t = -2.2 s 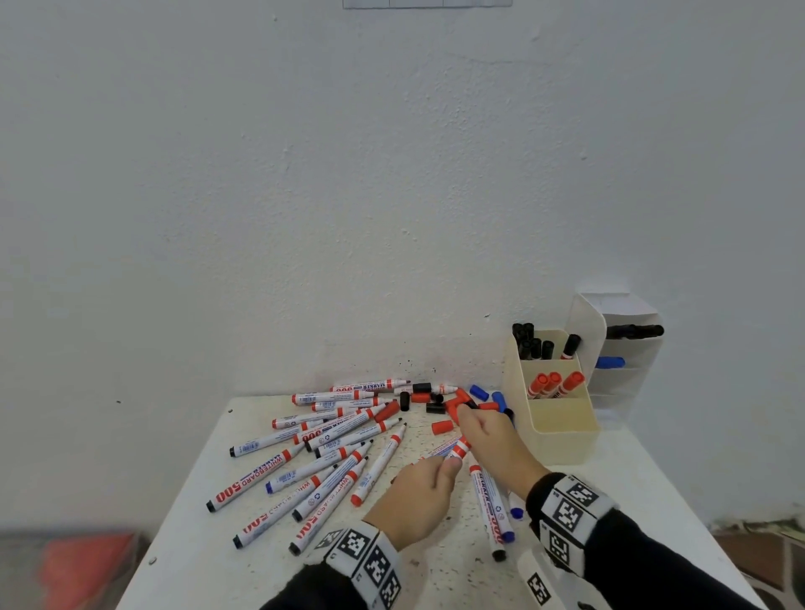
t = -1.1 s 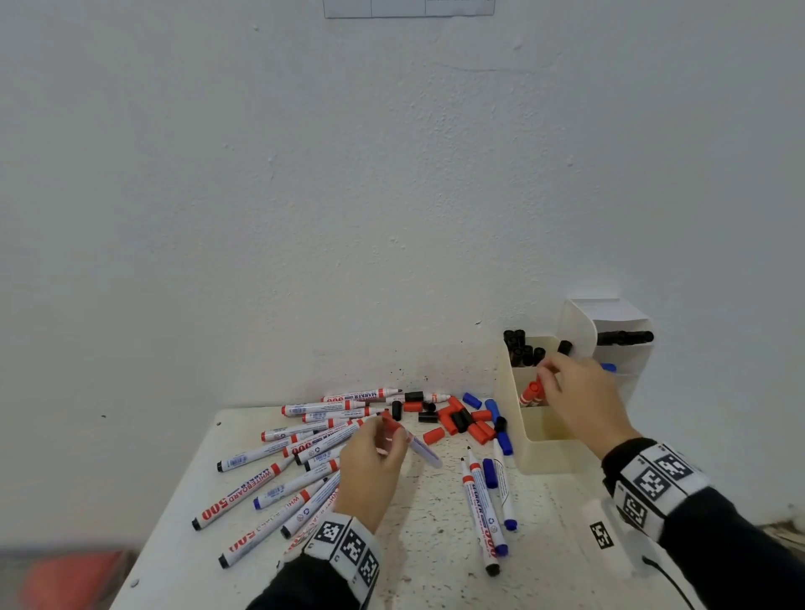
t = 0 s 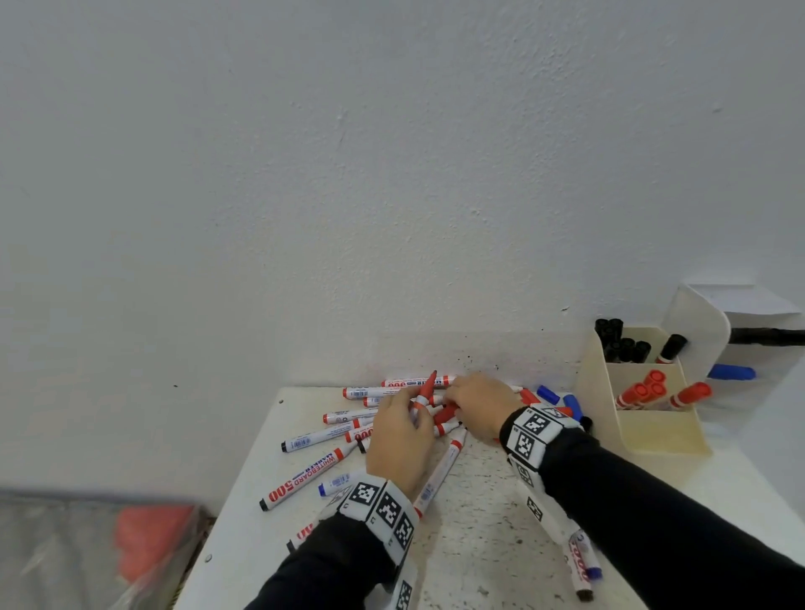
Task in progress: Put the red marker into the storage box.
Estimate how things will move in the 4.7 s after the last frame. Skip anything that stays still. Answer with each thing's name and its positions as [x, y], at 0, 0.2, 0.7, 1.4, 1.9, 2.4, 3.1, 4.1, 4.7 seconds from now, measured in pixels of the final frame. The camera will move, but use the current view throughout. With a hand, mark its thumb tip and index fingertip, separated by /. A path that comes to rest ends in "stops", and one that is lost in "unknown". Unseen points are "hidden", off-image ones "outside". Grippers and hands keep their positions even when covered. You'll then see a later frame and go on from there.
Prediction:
red whiteboard marker: [421, 397] [424, 403] [433, 407] [459, 437] [479, 453] [511, 467] [724, 362] [713, 405] [721, 408]
red marker cap: [444, 414] [446, 420] [465, 389] [501, 407] [500, 433] [526, 459] [777, 331] [724, 408] [729, 410]
red whiteboard marker: [440, 472] [440, 472] [440, 472] [440, 472] [440, 472] [440, 472] [440, 472] [480, 450] [490, 454]
left hand: [421, 398]/[419, 376] [424, 403]/[421, 381] [437, 404]/[434, 389] [465, 427]/[461, 407] [483, 454]/[495, 437] [516, 463]/[527, 483] [451, 459]/[448, 438] [470, 449]/[463, 429] [482, 445]/[478, 424]
right hand: [454, 406]/[442, 399] [455, 407]/[455, 410] [464, 394]/[454, 365] [508, 396]/[499, 390] [498, 410]/[491, 419] [518, 405]/[517, 442] [737, 335]/[763, 315] [744, 401]/[728, 401] [644, 421]/[638, 416]

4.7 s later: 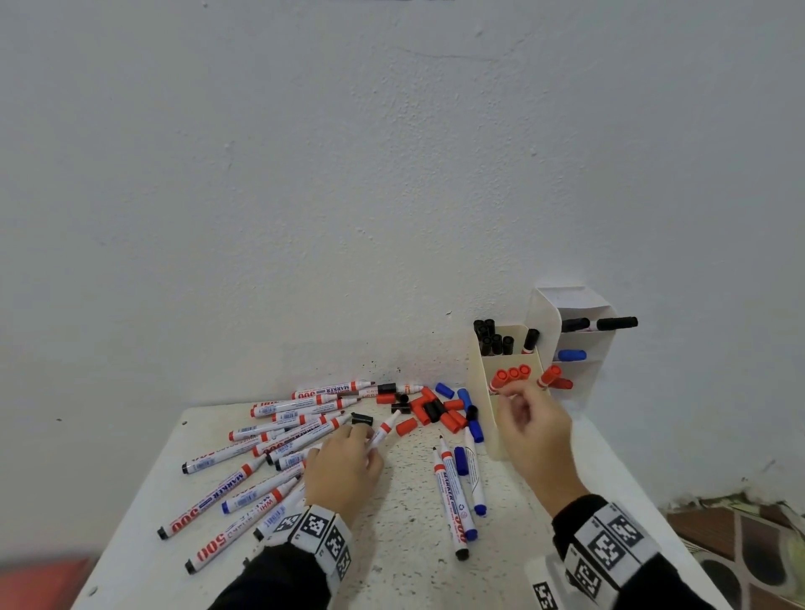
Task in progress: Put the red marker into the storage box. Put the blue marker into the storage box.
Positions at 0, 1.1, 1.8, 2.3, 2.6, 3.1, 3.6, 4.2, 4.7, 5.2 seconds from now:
red whiteboard marker: [375, 440] [379, 428] [402, 441] [435, 442] [433, 431] [547, 342] [535, 375] stops
red marker cap: [406, 426] [409, 428] [416, 415] [441, 427] [443, 391] [550, 334] [536, 370] stops
slim blue marker: [474, 473] [474, 473] [474, 473] [474, 473] [474, 473] [472, 456] [457, 432] [395, 438] [405, 433] [411, 433]
blue marker cap: [460, 460] [460, 460] [460, 460] [460, 460] [460, 460] [460, 460] [454, 458] [447, 456] [449, 424] [442, 412]
left hand: [377, 437]/[376, 420] [373, 431]/[372, 420] [404, 434]/[402, 419] [439, 431]/[433, 468] [451, 428]/[455, 441] [484, 470]/[452, 457] [462, 440]/[448, 455] [393, 441]/[388, 466] [396, 433]/[393, 432] [392, 433]/[391, 421]
right hand: [499, 398]/[494, 395] [405, 426]/[399, 422] [412, 393]/[419, 420] [434, 392]/[443, 422] [419, 381]/[440, 400] [539, 332]/[537, 327] [521, 352]/[516, 359] [453, 450]/[451, 429] [446, 422]/[443, 412] [449, 409]/[428, 407]

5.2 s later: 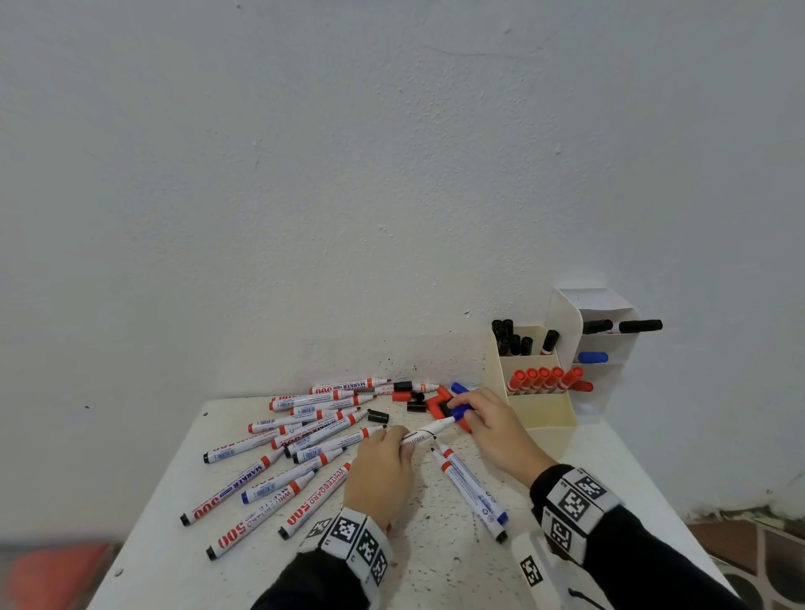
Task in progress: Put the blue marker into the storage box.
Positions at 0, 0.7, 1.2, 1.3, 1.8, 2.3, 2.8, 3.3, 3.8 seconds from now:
slim blue marker: [428, 430] [434, 435] [495, 386] [520, 383] [528, 411] [521, 417] stops
blue marker cap: [459, 411] [449, 421] [518, 352] [536, 353] [528, 406] [522, 412] stops
black whiteboard marker: hidden hidden [389, 518] [387, 510] [395, 440] [389, 428] [407, 431] stops
left hand: [409, 430]/[408, 418] [428, 431]/[426, 463] [400, 531]/[378, 495] [393, 526]/[378, 502] [399, 433]/[397, 428] [393, 434]/[384, 402] [402, 439]/[404, 410] stops
right hand: [467, 408]/[445, 405] [450, 391]/[460, 424] [507, 352]/[502, 353] [529, 355]/[521, 352] [519, 415]/[516, 403] [447, 424]/[441, 427] [469, 423]/[474, 397] [470, 410]/[463, 404] [469, 410]/[459, 396]

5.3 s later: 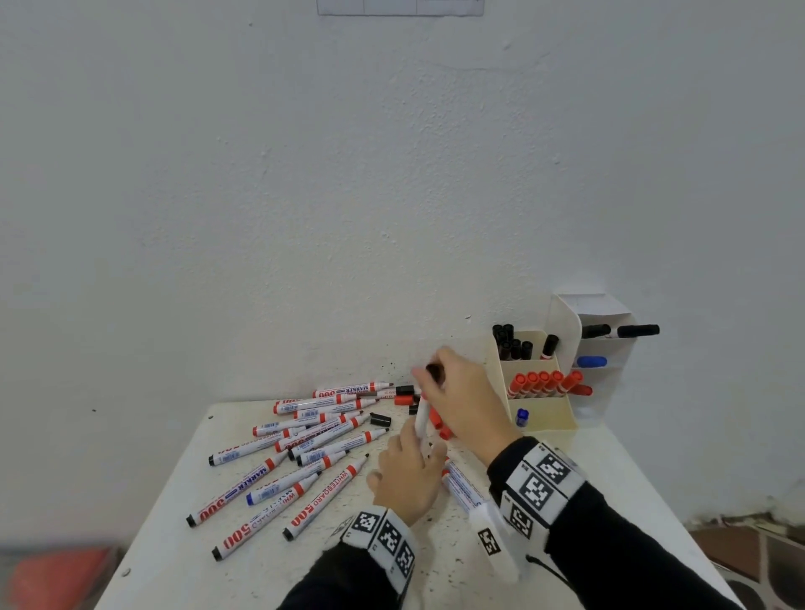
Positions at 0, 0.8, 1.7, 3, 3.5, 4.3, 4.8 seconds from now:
black whiteboard marker: [423, 410] [531, 344] [531, 348] [531, 348] [531, 348] [531, 348] hidden
black marker cap: [434, 372] [533, 336] [532, 345] [532, 345] [532, 345] [532, 345] hidden
black whiteboard marker: hidden [442, 500] [358, 436] [383, 430] [425, 431] [450, 427] [517, 327]
black marker cap: [380, 420] [380, 420] [380, 420] [404, 408] [439, 415] [466, 392] [540, 303]
blue whiteboard marker: [467, 488] [467, 488] [467, 488] [467, 488] [467, 488] [467, 488] [447, 478]
left hand: [448, 432]/[435, 426] [457, 474]/[435, 481] [357, 448]/[348, 429] [376, 430]/[376, 426] [424, 428]/[422, 440] [441, 432]/[451, 444] [452, 476]/[449, 472]
right hand: [414, 365]/[422, 375] [537, 323]/[530, 324] [416, 429]/[390, 412] [403, 387]/[402, 390] [436, 392]/[437, 421] [448, 379]/[460, 403] [540, 294]/[527, 290]

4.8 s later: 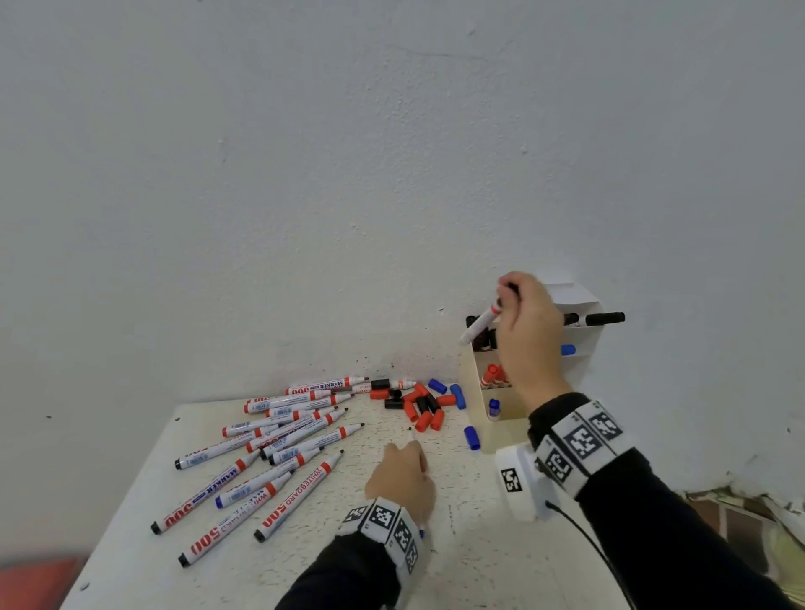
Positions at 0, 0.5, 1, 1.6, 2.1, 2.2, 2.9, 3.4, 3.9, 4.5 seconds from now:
blue whiteboard marker: [416, 472] [384, 428] [388, 415] [390, 425] [393, 423] [393, 422] [393, 420] [385, 437] [403, 438] [508, 378]
blue marker cap: [472, 438] [472, 438] [472, 438] [451, 410] [433, 385] [427, 391] [416, 389] [403, 412] [412, 415] hidden
black whiteboard marker: [298, 497] [298, 497] [298, 497] [298, 497] [298, 497] [298, 497] [298, 497] [298, 497] [298, 497] [324, 474]
left hand: [427, 468]/[425, 464] [383, 432]/[387, 412] [388, 416]/[384, 401] [389, 423]/[385, 417] [390, 421]/[389, 413] [388, 421]/[387, 414] [385, 421]/[390, 420] [389, 431]/[387, 451] [406, 420]/[402, 463] [329, 479]/[324, 470]
right hand: [508, 284]/[496, 280] [495, 296]/[497, 291] [449, 304]/[450, 305] [446, 438]/[445, 435] [417, 390]/[431, 380] [416, 391]/[428, 384] [418, 388]/[414, 376] [401, 391]/[404, 412] [409, 390]/[419, 419] [507, 321]/[499, 324]

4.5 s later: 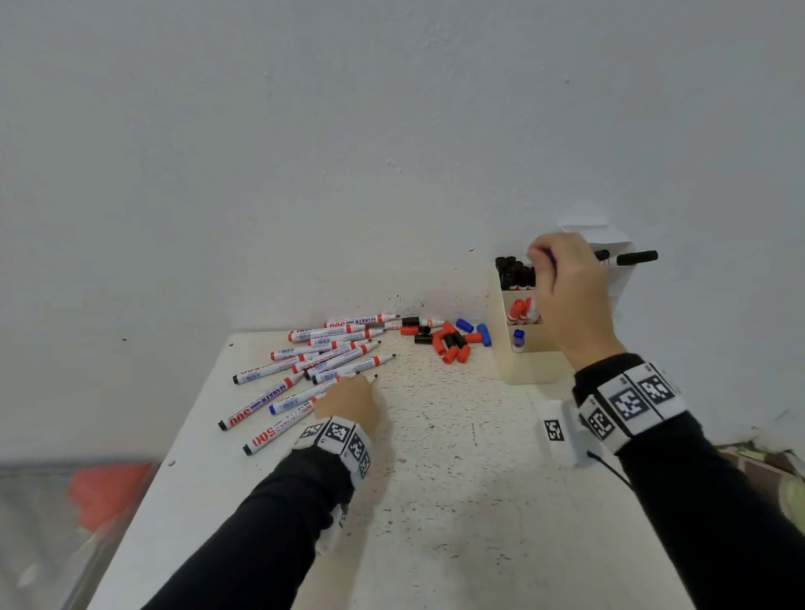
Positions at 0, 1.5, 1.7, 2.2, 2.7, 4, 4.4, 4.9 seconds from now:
blue whiteboard marker: [535, 302] [523, 343] stops
black whiteboard marker: [362, 386] [378, 364] [383, 364] [385, 361] [395, 370] [369, 363] [380, 365] [386, 366]
black marker cap: hidden [419, 343] [421, 351] [412, 346] [415, 352] [401, 384] hidden hidden
left hand: [365, 395]/[361, 389] [381, 361]/[373, 364] [384, 360]/[376, 365] [386, 356]/[377, 359] [394, 365]/[392, 363] [365, 358]/[364, 365] [378, 358]/[376, 368] [382, 359]/[378, 366]
right hand: [537, 250]/[528, 254] [426, 351]/[418, 330] [426, 349]/[423, 333] [421, 328]/[406, 323] [413, 333]/[408, 342] [398, 382]/[409, 384] [458, 348]/[467, 340] [462, 346]/[460, 333]

